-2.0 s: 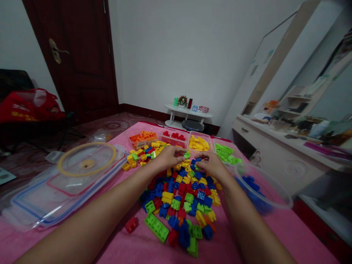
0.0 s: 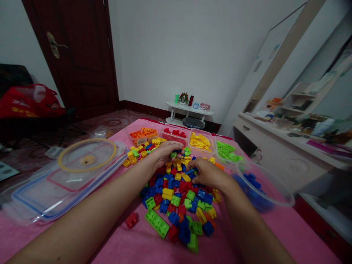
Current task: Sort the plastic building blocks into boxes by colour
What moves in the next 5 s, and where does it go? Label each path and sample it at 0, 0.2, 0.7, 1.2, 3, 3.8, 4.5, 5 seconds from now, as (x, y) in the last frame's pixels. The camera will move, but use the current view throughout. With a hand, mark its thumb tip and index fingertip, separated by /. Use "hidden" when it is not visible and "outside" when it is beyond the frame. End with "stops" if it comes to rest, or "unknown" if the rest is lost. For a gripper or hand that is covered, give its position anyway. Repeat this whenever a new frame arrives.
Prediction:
handful of blue blocks: (178, 152) (177, 152) (184, 160) (181, 166) hidden hidden hidden hidden
left hand: (183, 148)/(184, 147) (182, 143)/(184, 148) (186, 143)/(193, 152) (183, 145)/(188, 152) (259, 138)/(255, 147) (191, 173)/(198, 172) (194, 154)/(196, 154) (183, 153)/(185, 153)
right hand: (195, 181)/(187, 171) (198, 176)/(191, 170) (188, 154)/(184, 150) (183, 161)/(185, 159) (208, 160)/(208, 157) (221, 179)/(218, 178) (200, 151)/(193, 153) (206, 151)/(200, 152)

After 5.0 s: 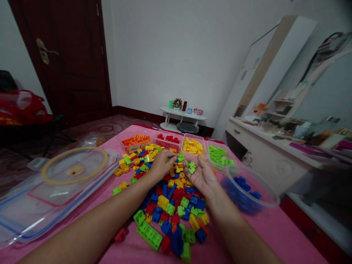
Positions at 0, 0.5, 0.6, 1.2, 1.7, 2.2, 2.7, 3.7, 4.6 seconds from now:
handful of blue blocks: hidden hidden hidden hidden (188, 170) (189, 162) (185, 162) (189, 166) hidden
left hand: (176, 159)/(178, 159) (176, 167)/(179, 168) (176, 167)/(179, 168) (177, 162)/(180, 160) (153, 165)/(159, 161) (163, 163)/(166, 160) (175, 158)/(175, 156) (186, 162)/(192, 152) (187, 190)/(193, 188)
right hand: (198, 156)/(192, 158) (218, 128)/(213, 133) (203, 137)/(202, 139) (204, 183)/(201, 177) (188, 175)/(186, 169) (187, 161)/(188, 159) (188, 157)/(185, 158) (188, 152)/(182, 157) (209, 179)/(208, 177)

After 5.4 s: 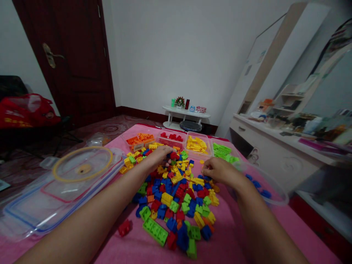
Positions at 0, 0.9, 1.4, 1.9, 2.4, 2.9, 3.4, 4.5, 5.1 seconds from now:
handful of red blocks: hidden hidden hidden hidden (180, 178) (174, 166) (185, 163) (171, 160) (171, 143)
left hand: (174, 151)/(175, 154) (187, 156)/(185, 161) (191, 155)/(190, 147) (178, 199)/(190, 190) (176, 185)/(182, 183) (170, 172)/(178, 173) (187, 154)/(190, 162) (178, 152)/(180, 156) (172, 136)/(173, 139)
right hand: (204, 171)/(206, 175) (186, 166)/(184, 162) (187, 162)/(186, 160) unknown

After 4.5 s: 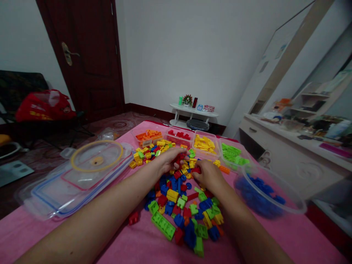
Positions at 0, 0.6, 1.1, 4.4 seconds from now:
handful of red blocks: (180, 158) (179, 141) hidden hidden
left hand: (187, 150)/(188, 154) (181, 134)/(181, 136) (195, 131)/(193, 130) outside
right hand: (197, 171)/(197, 170) (212, 143)/(211, 143) (200, 152)/(199, 153) unknown

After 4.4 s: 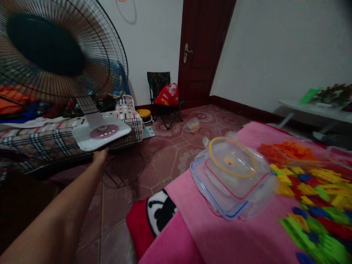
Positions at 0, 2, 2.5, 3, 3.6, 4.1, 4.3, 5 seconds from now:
electric table fan: (69, 70) (74, 86) hidden hidden hidden hidden hidden hidden
left hand: (110, 148)/(109, 153) (134, 146)/(132, 140) outside outside outside outside unknown

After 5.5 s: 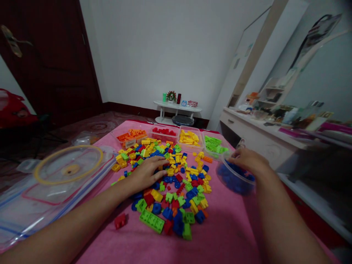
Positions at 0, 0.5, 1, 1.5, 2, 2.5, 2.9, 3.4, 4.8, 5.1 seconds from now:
long orange block: (208, 159) (208, 159) (208, 159) (208, 159) (208, 159) (208, 159) (208, 159) hidden (156, 163) (153, 163)
left hand: (166, 172)/(170, 163) (166, 173)/(172, 165) (166, 173)/(172, 164) (162, 169)/(166, 168) (159, 171)/(168, 157) (160, 171)/(167, 159) (160, 170)/(167, 161) (161, 170)/(168, 161) (161, 149)/(170, 154) (162, 155)/(167, 155)
right hand: (227, 156)/(232, 156) (204, 162)/(200, 155) (206, 163)/(205, 164) (184, 165)/(180, 163) (181, 171)/(178, 164) (182, 171)/(174, 164) (183, 164)/(181, 164) (204, 163)/(206, 161) (184, 154)/(182, 151) (202, 166)/(198, 165)

